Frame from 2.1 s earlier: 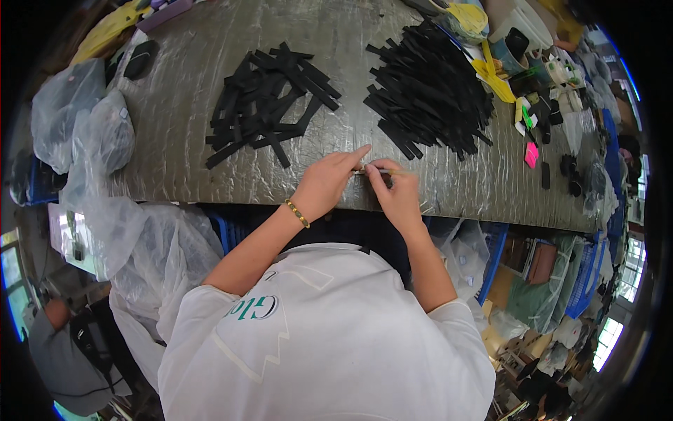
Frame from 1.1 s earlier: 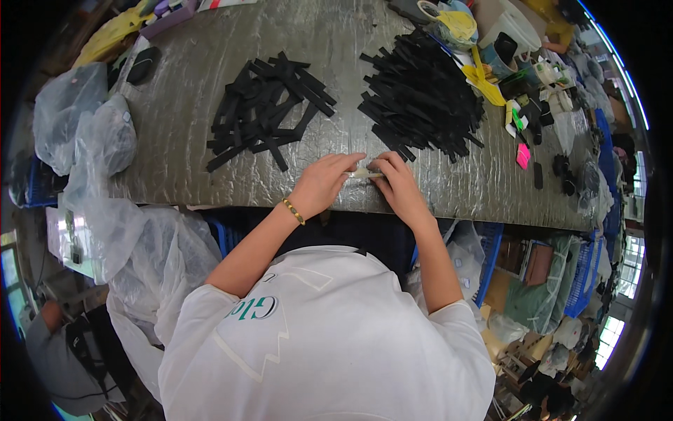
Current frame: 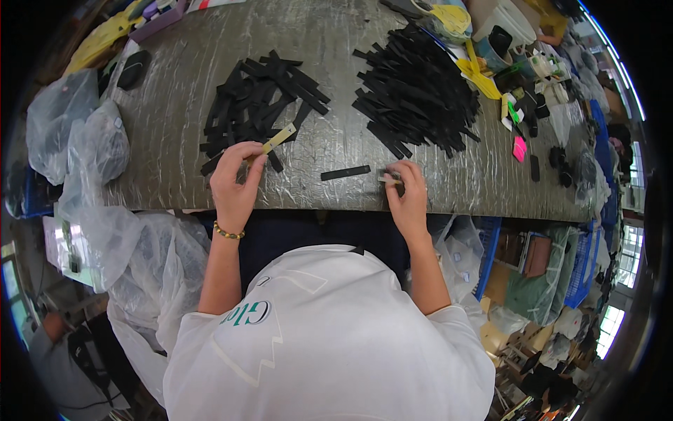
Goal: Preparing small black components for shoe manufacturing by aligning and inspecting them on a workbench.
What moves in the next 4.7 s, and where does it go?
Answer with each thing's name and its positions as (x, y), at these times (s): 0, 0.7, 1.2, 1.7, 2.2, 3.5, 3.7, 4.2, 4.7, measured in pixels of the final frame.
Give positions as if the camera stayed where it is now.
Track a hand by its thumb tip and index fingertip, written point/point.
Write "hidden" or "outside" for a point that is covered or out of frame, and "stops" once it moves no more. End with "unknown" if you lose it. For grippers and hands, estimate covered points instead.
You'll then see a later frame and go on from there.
yellowish flat template strip: (279, 138) (292, 144) (300, 147) stops
thin marking pen: (390, 180) (379, 168) (386, 173) (365, 167) (405, 141) (420, 155) (405, 163) (378, 172) (402, 170)
black fabric strip: (345, 173) (345, 173) (345, 173) (340, 172) (388, 139) (386, 152) (368, 172) (366, 170) (364, 169)
left hand: (260, 159)/(257, 150) (275, 163)/(274, 156) (280, 164)/(279, 157) (281, 168)/(279, 161) (280, 168)/(278, 160) (293, 163)/(292, 152) (338, 181)/(337, 169) (343, 175)/(344, 177) (345, 178)/(347, 181)
right hand: (389, 178)/(391, 170) (374, 169)/(376, 167) (379, 175)/(383, 168) (363, 175)/(363, 162) (404, 151)/(410, 138) (408, 153)/(405, 159) (385, 165)/(385, 170) (350, 174)/(351, 175) (385, 161)/(367, 167)

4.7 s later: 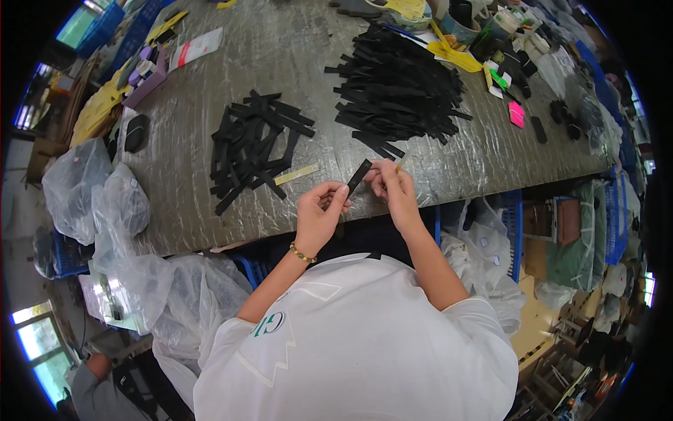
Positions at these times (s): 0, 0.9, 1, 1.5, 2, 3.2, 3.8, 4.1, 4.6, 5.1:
yellowish flat template strip: (297, 174) (297, 174) (297, 174) hidden hidden (300, 173) (319, 174) (347, 168) (357, 175) (363, 175)
thin marking pen: (397, 168) (472, 199) (482, 203) (512, 218) (562, 230) (374, 123) (377, 185) (374, 183) (379, 176) (384, 188)
black fabric strip: (357, 177) (427, 179) (439, 176) (527, 180) hidden hidden hidden hidden hidden hidden
black fabric strip: hidden hidden hidden hidden hidden hidden (350, 170) (352, 174) (372, 170) (377, 173)
left hand: (346, 190)/(349, 192) (422, 177)/(422, 179) (433, 175)/(434, 173) (480, 173)/(480, 175) (386, 107)/(385, 98) (302, 184)/(297, 174) (314, 178)/(312, 172) (340, 172)/(338, 167) (346, 189)/(350, 182) (351, 191)/(357, 182)
right hand: (378, 164)/(364, 174) (433, 185)/(436, 180) (438, 184)/(443, 174) (518, 202)/(527, 193) (559, 230)/(563, 235) (376, 130)/(374, 120) (373, 178)/(372, 166) (372, 182)/(371, 169) (372, 184)/(376, 172) (376, 185)/(382, 176)

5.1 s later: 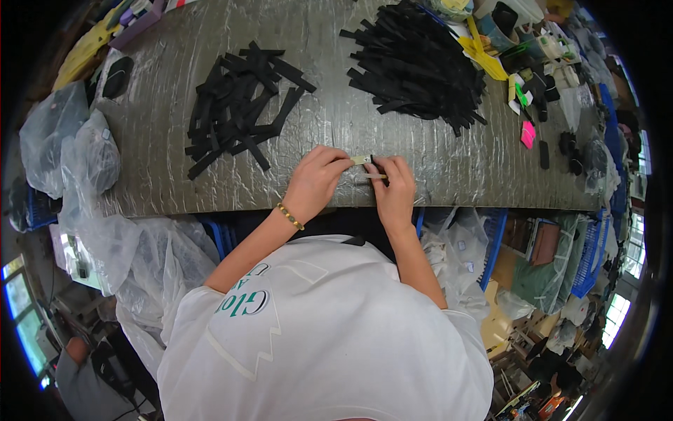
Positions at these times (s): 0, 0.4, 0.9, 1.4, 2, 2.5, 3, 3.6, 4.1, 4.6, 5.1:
yellowish flat template strip: (357, 160) (359, 160) (360, 159) (362, 160) (362, 155) (361, 150) (328, 141) (251, 114) (262, 125) (280, 128) (336, 170)
thin marking pen: (375, 176) (406, 149) (404, 162) (401, 164) (372, 164) (374, 154) (372, 143) (364, 134) (321, 140) (336, 141) (364, 179)
black fabric strip: (372, 159) hidden hidden hidden hidden (347, 158) (323, 136) hidden hidden hidden hidden
black fabric strip: hidden hidden hidden hidden hidden hidden hidden (356, 109) (335, 126) (313, 143) (337, 163)
black fabric strip: (286, 108) (286, 108) (286, 108) (286, 108) (286, 108) (286, 108) (286, 108) (286, 108) (299, 138) (314, 136) (315, 138)
left hand: (340, 173)/(349, 164) (341, 176)/(357, 164) (341, 178)/(358, 164) (342, 176)/(359, 163) (346, 168)/(356, 136) (343, 162)/(346, 148) (313, 154)/(315, 142) (250, 138)/(243, 127) (257, 149)/(249, 136) (275, 151)/(268, 137) (319, 185)/(321, 178)
right hand: (368, 170)/(376, 162) (401, 154)/(397, 153) (379, 160)/(379, 161) (380, 160)/(381, 161) (361, 162)/(361, 160) (373, 159)/(372, 145) (366, 151)/(369, 127) (353, 140)/(351, 123) (325, 136)/(317, 125) (341, 150)/(336, 131) (361, 178)/(358, 160)

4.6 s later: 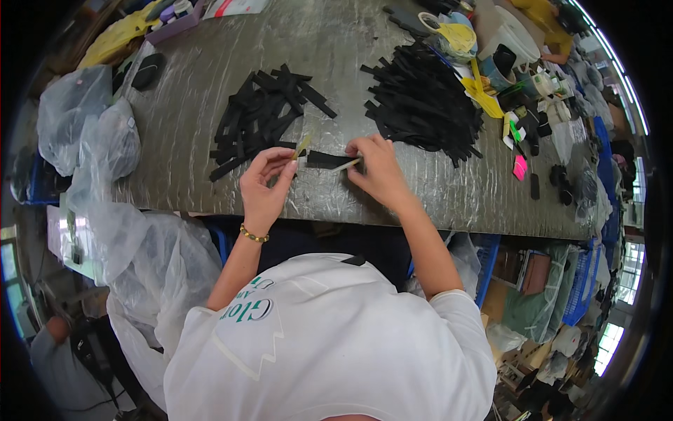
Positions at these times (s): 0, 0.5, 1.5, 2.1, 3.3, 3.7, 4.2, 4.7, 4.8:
yellowish flat template strip: (302, 146) (347, 190) (351, 192) (351, 192) (341, 195) (351, 193) (341, 162) (354, 177) (353, 177)
thin marking pen: (348, 164) (371, 201) (369, 206) (396, 193) (369, 195) (361, 196) (376, 209) (372, 191) (370, 193)
black fabric strip: (328, 164) (348, 184) hidden hidden hidden (350, 199) (356, 186) (397, 157) (397, 157)
black fabric strip: (330, 157) (331, 159) (331, 159) (331, 159) (331, 159) (331, 159) (349, 164) (364, 176) (364, 176)
left hand: (294, 166)/(290, 152) (329, 203)/(332, 196) (330, 209)/(346, 196) (335, 210)/(353, 196) (335, 200)/(347, 163) (339, 198)/(345, 184) (326, 165)/(329, 160) (340, 189)/(348, 181) (340, 190)/(348, 181)
right hand: (352, 173)/(350, 155) (368, 200)/(367, 183) (361, 202)/(368, 196) (370, 191)/(370, 192) (354, 195)/(354, 191) (367, 198)/(362, 184) (376, 200)/(376, 185) (363, 189)/(372, 180) (363, 188)/(371, 181)

